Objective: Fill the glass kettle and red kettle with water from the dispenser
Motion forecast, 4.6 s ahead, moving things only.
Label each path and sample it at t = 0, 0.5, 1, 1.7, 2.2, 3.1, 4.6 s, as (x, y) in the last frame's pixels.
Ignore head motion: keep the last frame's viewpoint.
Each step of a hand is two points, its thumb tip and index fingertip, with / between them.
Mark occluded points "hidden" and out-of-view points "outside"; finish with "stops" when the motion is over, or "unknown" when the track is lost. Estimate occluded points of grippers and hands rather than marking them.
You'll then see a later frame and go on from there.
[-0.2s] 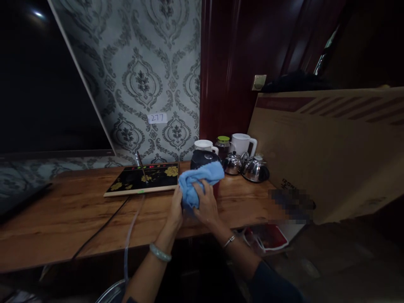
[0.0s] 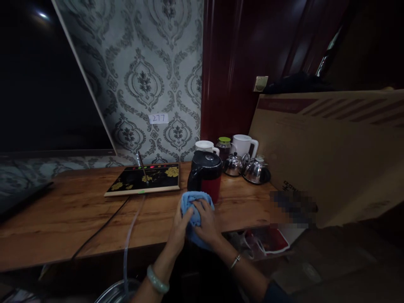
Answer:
blue cloth: (195, 212) (178, 185) (190, 195) (186, 167) (187, 190) (220, 226) (223, 173)
left hand: (190, 207)/(187, 196) (179, 179)/(172, 169) (191, 198)/(184, 186) (187, 161)/(189, 157) (188, 183)/(190, 182) (204, 219)/(204, 206) (183, 180)/(188, 161)
right hand: (193, 223)/(189, 202) (199, 182)/(198, 164) (206, 167)/(204, 156) (207, 151)/(205, 148) (209, 150)/(206, 150) (218, 225)/(221, 207) (221, 169)/(220, 166)

